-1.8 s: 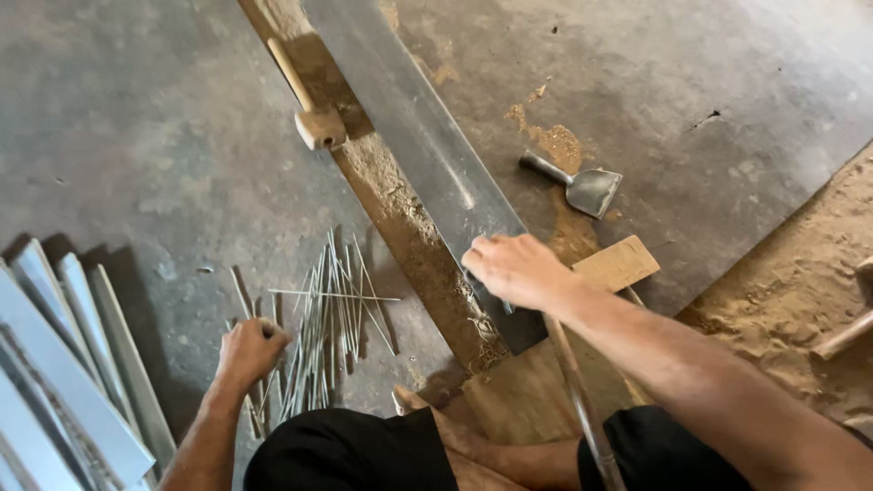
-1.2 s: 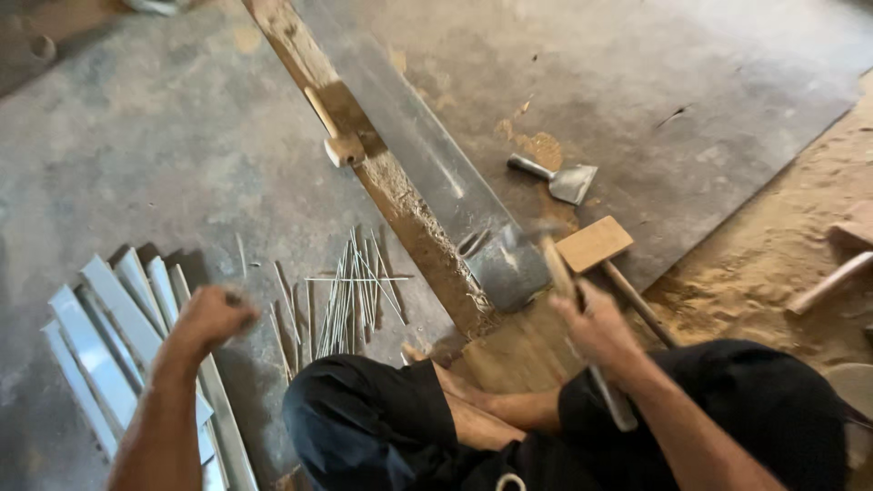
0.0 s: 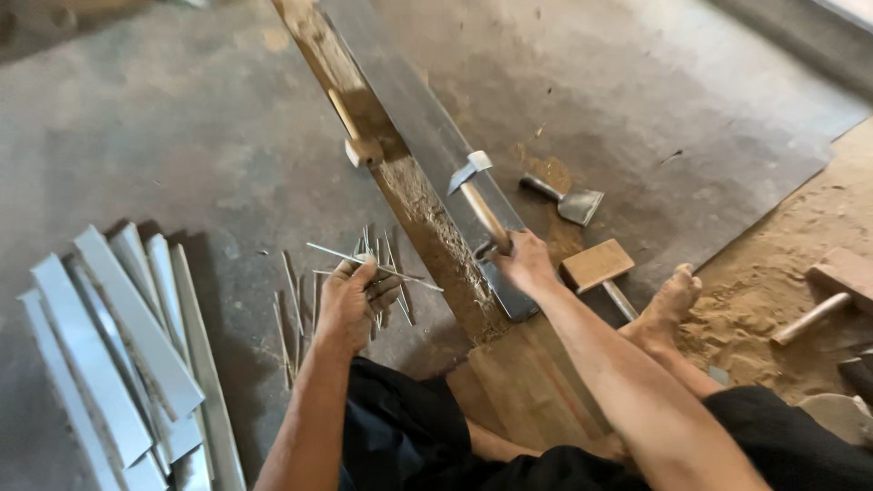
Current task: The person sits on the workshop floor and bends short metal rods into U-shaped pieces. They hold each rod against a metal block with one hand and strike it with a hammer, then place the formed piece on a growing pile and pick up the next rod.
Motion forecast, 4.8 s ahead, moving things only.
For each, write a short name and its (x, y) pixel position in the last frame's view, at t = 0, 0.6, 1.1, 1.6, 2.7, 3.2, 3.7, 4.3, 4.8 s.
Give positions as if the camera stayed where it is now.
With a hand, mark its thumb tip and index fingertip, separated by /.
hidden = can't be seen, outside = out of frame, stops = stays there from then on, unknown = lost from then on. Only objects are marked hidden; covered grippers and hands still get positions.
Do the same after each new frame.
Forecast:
wooden-handled metal hammer: (483, 211) (559, 262) (544, 305) (551, 307) (535, 296) (580, 293) (532, 309) (571, 291) (544, 285)
thin metal rod: (372, 266) (458, 251) (456, 258) (456, 256) (456, 235) (468, 232) (476, 227) (475, 251) (456, 202)
left hand: (372, 259)/(373, 261) (472, 259)/(472, 263) (472, 264)/(469, 267) (475, 263)/(471, 266) (482, 256)/(472, 256) (489, 253)/(480, 254) (497, 251)/(485, 253) (488, 247)/(484, 247) (478, 221)/(466, 227)
right hand: (488, 255)/(494, 243) (555, 305)/(579, 311) (564, 334)/(574, 345) (555, 326)/(569, 322) (558, 331)/(577, 334) (573, 330)/(582, 321) (547, 343)/(559, 348) (571, 333)/(576, 332) (563, 327)/(573, 324)

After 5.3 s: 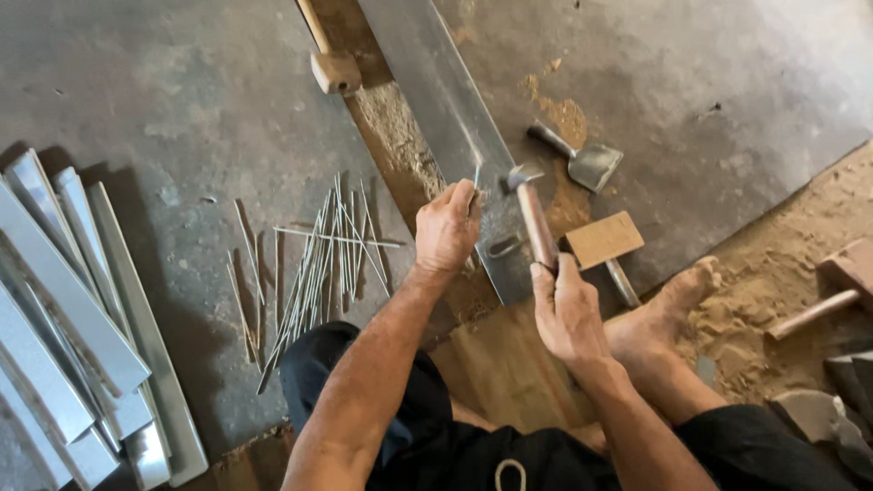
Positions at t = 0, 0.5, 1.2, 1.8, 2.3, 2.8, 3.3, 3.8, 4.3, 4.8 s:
wooden-handled metal hammer: (535, 221) (517, 231) (505, 181) (551, 250) (541, 259) (541, 262) (535, 246) (562, 263) (550, 246) (528, 276)
small U-shaped metal block: (503, 247) (503, 247) (488, 231) (496, 234) stops
thin metal rod: (476, 184) (479, 195) (458, 320) stops
thin metal rod: hidden hidden (342, 220) (448, 168) (463, 197) (464, 196) (465, 189) (466, 188) (436, 188) (479, 172)
left hand: (481, 196)/(470, 199) (479, 192)/(471, 194) (367, 243)/(346, 249) (463, 180)/(463, 177) (469, 192)/(464, 194) (470, 190)/(465, 192) (472, 186)/(468, 188) (476, 192)/(468, 194) (451, 188)/(447, 193) (491, 175)/(485, 182)
right hand: (535, 265)/(546, 265) (522, 270)/(534, 269) (480, 228)/(515, 233) (566, 298)/(569, 305) (554, 309)/(561, 305) (550, 303)/(561, 292) (548, 302)/(559, 299) (559, 295)/(573, 286) (553, 303)/(564, 298) (530, 328)/(538, 332)

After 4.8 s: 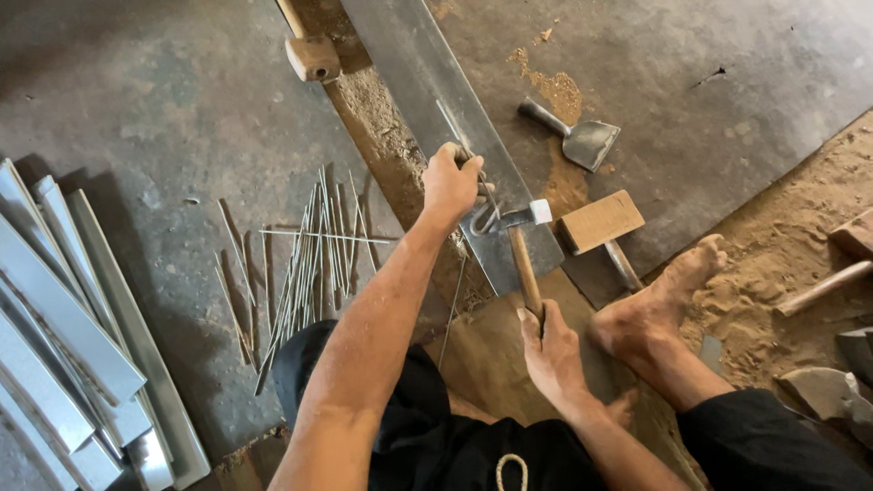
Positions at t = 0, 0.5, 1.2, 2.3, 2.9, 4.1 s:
wooden-handled metal hammer: (522, 259) (529, 243) (554, 246) (549, 258) (548, 266) (530, 252)
thin metal rod: (467, 153) (451, 173) (452, 175) (463, 330) stops
thin metal rod: hidden hidden hidden (317, 207) (337, 154) (433, 185)
thin metal rod: (327, 236) (327, 236) (327, 236) (327, 236) (392, 225) (384, 236)
left hand: (480, 156)/(473, 164) (471, 179)/(460, 186) (471, 179)/(456, 184) (336, 235)/(336, 232) (334, 173)/(325, 163) (443, 179)/(439, 184)
right hand: (527, 313)/(536, 316) (548, 287)/(564, 289) (556, 280)/(571, 274) (563, 308)/(573, 313) (559, 314)/(574, 318) (549, 295)/(562, 291)

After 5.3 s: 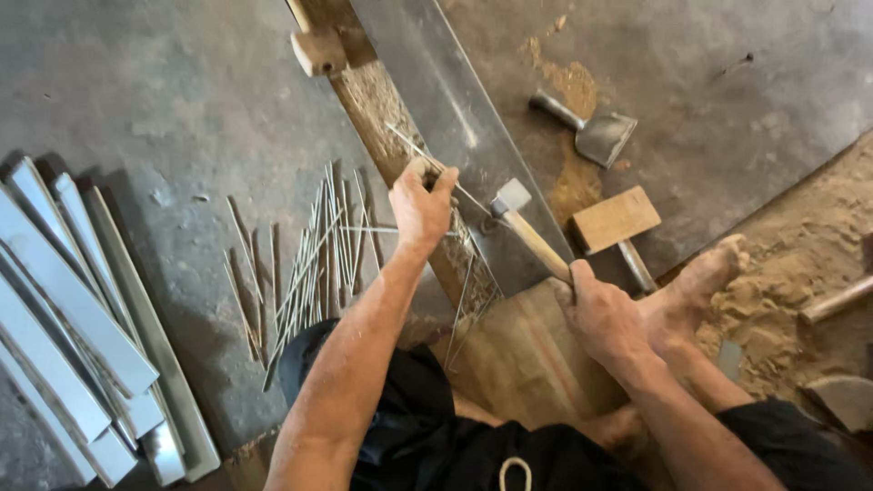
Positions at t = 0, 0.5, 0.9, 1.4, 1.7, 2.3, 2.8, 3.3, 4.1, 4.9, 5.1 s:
wooden-handled metal hammer: (533, 239) (556, 242) (529, 244) (553, 249) (532, 252) (528, 243) (540, 239) (481, 150) (579, 243) (544, 276) (539, 272)
small U-shaped metal block: (491, 222) (491, 222) (491, 222) (491, 222) (491, 222) (491, 222) (491, 222) (469, 216) (501, 242) stops
thin metal rod: (441, 170) (451, 176) (449, 168) (423, 205) (411, 173) (434, 175) (431, 185) (469, 355) (474, 336) stops
thin metal rod: (393, 229) (393, 229) (393, 229) (393, 229) (393, 229) (393, 229) (393, 229) (393, 229) (315, 161) (465, 197) (465, 198)
left hand: (454, 168)/(444, 176) (462, 169)/(449, 175) (466, 172)/(452, 176) (435, 197)/(432, 200) (426, 168)/(423, 173) (453, 175)/(447, 184) (445, 185)/(440, 191) (479, 334)/(470, 328) (353, 176)/(334, 156) (479, 198)/(471, 198) (481, 199)/(474, 200)
right hand: (556, 288)/(578, 286) (565, 275)/(586, 274) (554, 293)/(574, 292) (568, 298)/(576, 306) (550, 301)/(561, 300) (555, 284)/(574, 278) (555, 285)/(568, 284) (485, 222)/(512, 204) (590, 297)/(594, 300) (562, 324)/(568, 325) (556, 321)/(560, 324)

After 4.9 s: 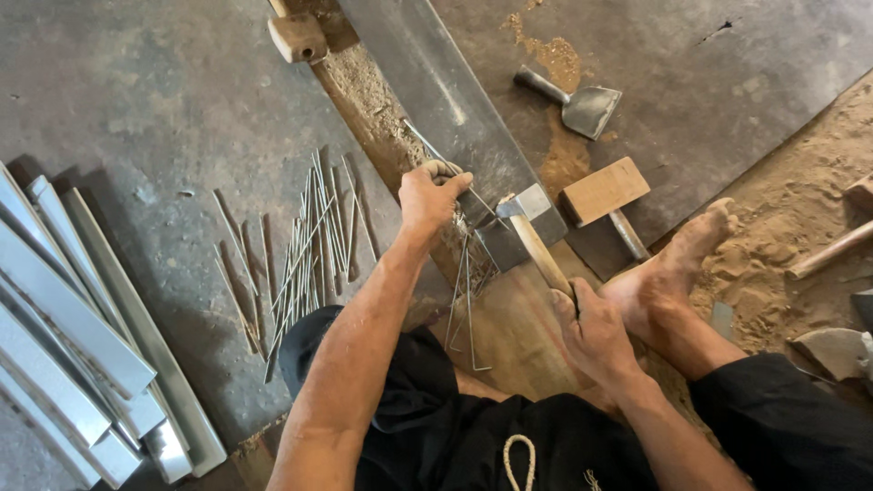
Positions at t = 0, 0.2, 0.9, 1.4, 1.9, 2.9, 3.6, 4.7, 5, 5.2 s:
wooden-handled metal hammer: (536, 248) (531, 245) (558, 253) (532, 236) (572, 225) (581, 230) (544, 229) (548, 252) (542, 258) (534, 260)
thin metal rod: (454, 173) (454, 174) (462, 172) (460, 154) (469, 160) (469, 153) (474, 160) (505, 318) stops
left hand: (468, 176)/(460, 176) (469, 177)/(462, 178) (473, 174)/(467, 176) (478, 169)/(471, 171) (486, 174)/(473, 173) (485, 157)/(479, 154) (489, 167)/(472, 167) (496, 218)/(487, 196) (362, 202)/(336, 205) (338, 206)/(330, 211)
right hand: (556, 293)/(562, 294) (551, 291)/(554, 294) (554, 289)/(566, 290) (551, 291)/(564, 290) (567, 279)/(578, 283) (594, 302)/(592, 298) (553, 282)/(562, 280) (559, 293)/(549, 319) (552, 302)/(557, 303) (548, 307)/(549, 316)

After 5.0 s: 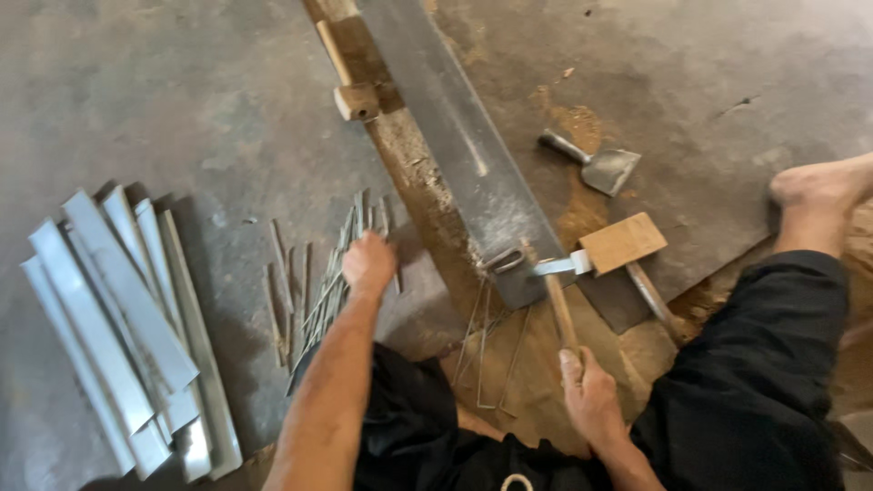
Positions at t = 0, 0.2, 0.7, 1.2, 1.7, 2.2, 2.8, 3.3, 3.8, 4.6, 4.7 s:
wooden-handled metal hammer: (561, 308) (552, 309) (581, 303) (553, 295) (548, 293) (574, 292) (553, 287) (556, 300) (564, 299) (570, 304) (570, 303)
thin metal rod: hidden (375, 256) (474, 225) (489, 223) (490, 218) (495, 220) (495, 212) (500, 218) (502, 217) (496, 308) (485, 335)
left hand: (396, 243)/(374, 245) (376, 245)/(369, 250) (482, 223)/(484, 221) (502, 226)/(491, 228) (506, 226)/(495, 228) (509, 225)/(499, 228) (511, 226)/(500, 226) (518, 231)/(506, 233) (519, 231)/(505, 237) (516, 322)/(510, 309) (488, 325)/(476, 300)
right hand: (568, 353)/(574, 355) (562, 356)/(565, 367) (584, 356)/(590, 359) (563, 344)/(568, 350) (562, 343)/(575, 346) (570, 341)/(583, 338) (565, 343)/(580, 350) (563, 348)/(576, 352) (568, 345)/(582, 348) stops

